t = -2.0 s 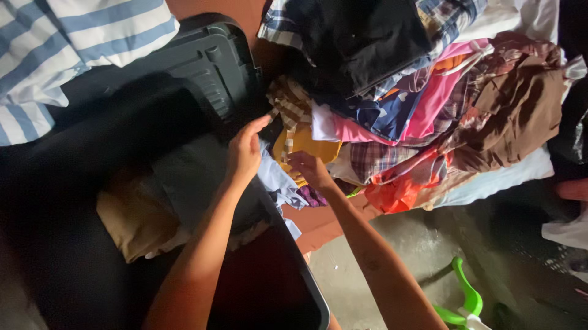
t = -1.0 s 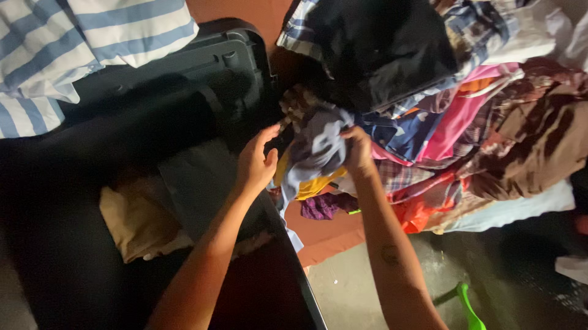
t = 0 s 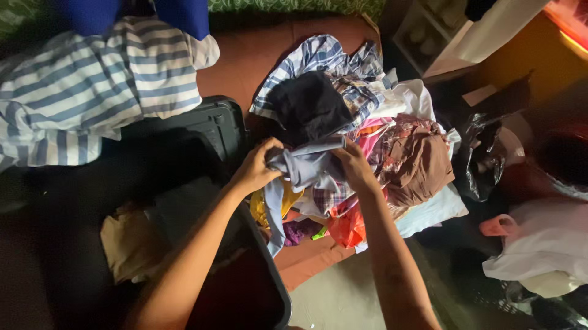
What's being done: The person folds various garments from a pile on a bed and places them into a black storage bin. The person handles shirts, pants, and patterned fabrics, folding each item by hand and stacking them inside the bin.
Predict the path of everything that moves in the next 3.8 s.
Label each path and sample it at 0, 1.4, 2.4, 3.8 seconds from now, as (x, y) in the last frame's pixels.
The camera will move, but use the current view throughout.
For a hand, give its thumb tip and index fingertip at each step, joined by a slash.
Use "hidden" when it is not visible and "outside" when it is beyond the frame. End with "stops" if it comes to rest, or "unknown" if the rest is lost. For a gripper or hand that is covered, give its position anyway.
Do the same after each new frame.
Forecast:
light blue garment: (303, 171) (320, 133) (295, 154) (293, 100)
left hand: (286, 170)/(281, 150) (280, 130)/(276, 133) (292, 104)/(286, 102) (272, 166)/(268, 150)
right hand: (332, 148)/(328, 144) (366, 78)/(368, 74) (317, 114)/(315, 111) (311, 64)/(312, 51)

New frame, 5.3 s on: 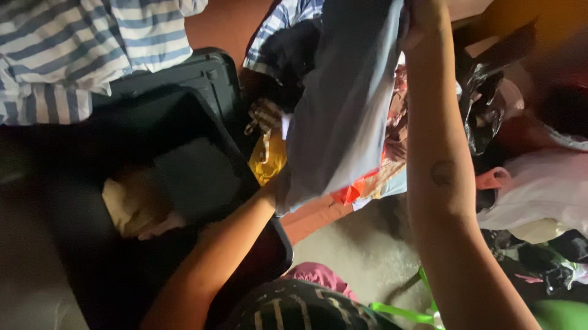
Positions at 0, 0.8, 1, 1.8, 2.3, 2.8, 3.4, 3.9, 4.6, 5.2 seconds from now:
light blue garment: (342, 105) (286, 125) (279, 114) (319, 93) (299, 97) (290, 101) (297, 86) (265, 97) (183, 129) (195, 135)
left hand: (359, 162)/(357, 136) (317, 122)/(314, 105) (280, 106)/(279, 91) (287, 55)/(287, 55) (283, 50)/(281, 51) (266, 57)/(258, 58) (287, 57)/(274, 31) (256, 59)/(244, 38) (167, 176)/(173, 166) (151, 179)/(175, 165)
right hand: (402, 1)/outside (322, 100)/(315, 100) (317, 82)/(313, 85) (343, 38)/(337, 42) (351, 75)/(326, 74) (339, 60)/(342, 59) (348, 68)/(347, 41) (280, 91)/(283, 62) (148, 62)/(152, 71) (211, 81)/(194, 39)

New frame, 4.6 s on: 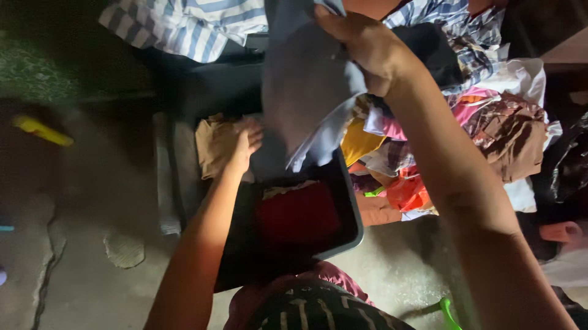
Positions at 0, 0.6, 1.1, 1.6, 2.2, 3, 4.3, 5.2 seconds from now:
light blue garment: (308, 87) (300, 98) (280, 143) (268, 186) (273, 129) stops
black garment: (432, 55) (432, 55) (432, 55) (432, 55) (432, 55) (432, 55) (432, 55) (484, 40)
left hand: (247, 126)/(252, 120) (242, 123)/(262, 118) (263, 124)/(283, 122) (247, 155)/(259, 163) (267, 119)/(256, 95) (341, 112)/(351, 94) (396, 79)/(399, 69) (414, 81)/(416, 66)
right hand: (326, 13)/(312, 24) (356, 51)/(358, 7) (290, 110)/(293, 85) (293, 180)/(293, 176) (302, 172)/(302, 171) (361, 105)/(351, 98) (430, 77)/(422, 86) (469, 67)/(467, 65)

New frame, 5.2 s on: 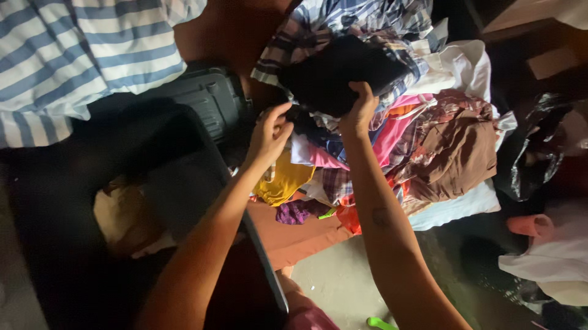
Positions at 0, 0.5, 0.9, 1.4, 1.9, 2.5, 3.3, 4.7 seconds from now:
black garment: (342, 73) (281, 140) (208, 222) (203, 247) (178, 277) (122, 289) (166, 211) (164, 214)
left hand: (291, 124)/(289, 104) (273, 159)/(265, 145) (219, 231)/(212, 212) (168, 251)/(176, 228) (170, 281)/(172, 257) (120, 273)/(141, 260) (149, 216)/(146, 209) (268, 193)/(268, 170)
right hand: (358, 84)/(356, 79) (288, 168)/(288, 163) (175, 292)/(169, 254) (244, 233)/(251, 216) (192, 252)/(191, 247) (151, 301)/(149, 287) (188, 209)/(196, 182) (315, 138)/(327, 129)

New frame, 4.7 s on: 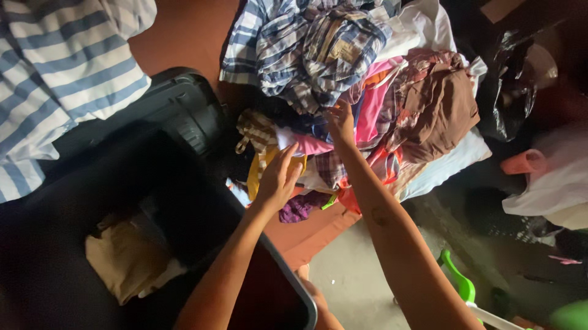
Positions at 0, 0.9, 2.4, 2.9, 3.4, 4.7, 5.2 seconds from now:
yellow shorts: (271, 170) (271, 170) (288, 181) (260, 211) outside (152, 321) outside
left hand: (299, 166)/(295, 143) (295, 146)/(290, 126) (263, 180)/(247, 157) (241, 209)/(227, 176) (176, 270)/(159, 255) (165, 286)/(168, 267) (170, 300)/(130, 301)
right hand: (327, 113)/(335, 102) (352, 65)/(342, 73) (300, 167)/(298, 168) (316, 152)/(313, 148) (174, 293)/(114, 274) (198, 289)/(198, 270) (202, 323)/(190, 300)

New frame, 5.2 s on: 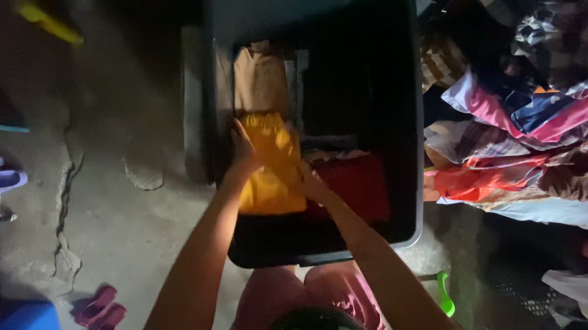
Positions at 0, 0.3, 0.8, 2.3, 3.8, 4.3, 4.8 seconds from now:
yellow shorts: (270, 165) (272, 179) (260, 175) stops
brown garment: (568, 174) (568, 174) (568, 174) (568, 174) (500, 143) (473, 154) (371, 107)
left hand: (274, 144)/(238, 122) (273, 178)/(270, 152) (354, 141)/(362, 119) (511, 159)/(523, 149) (542, 149)/(534, 141) (455, 141)/(446, 129) (341, 145)/(335, 136)
right hand: (288, 181)/(287, 157) (290, 206)/(284, 191) (349, 149)/(351, 134) (552, 187)/(542, 194) (554, 179)/(576, 154) (581, 151)/(567, 133) (436, 117)/(449, 74)

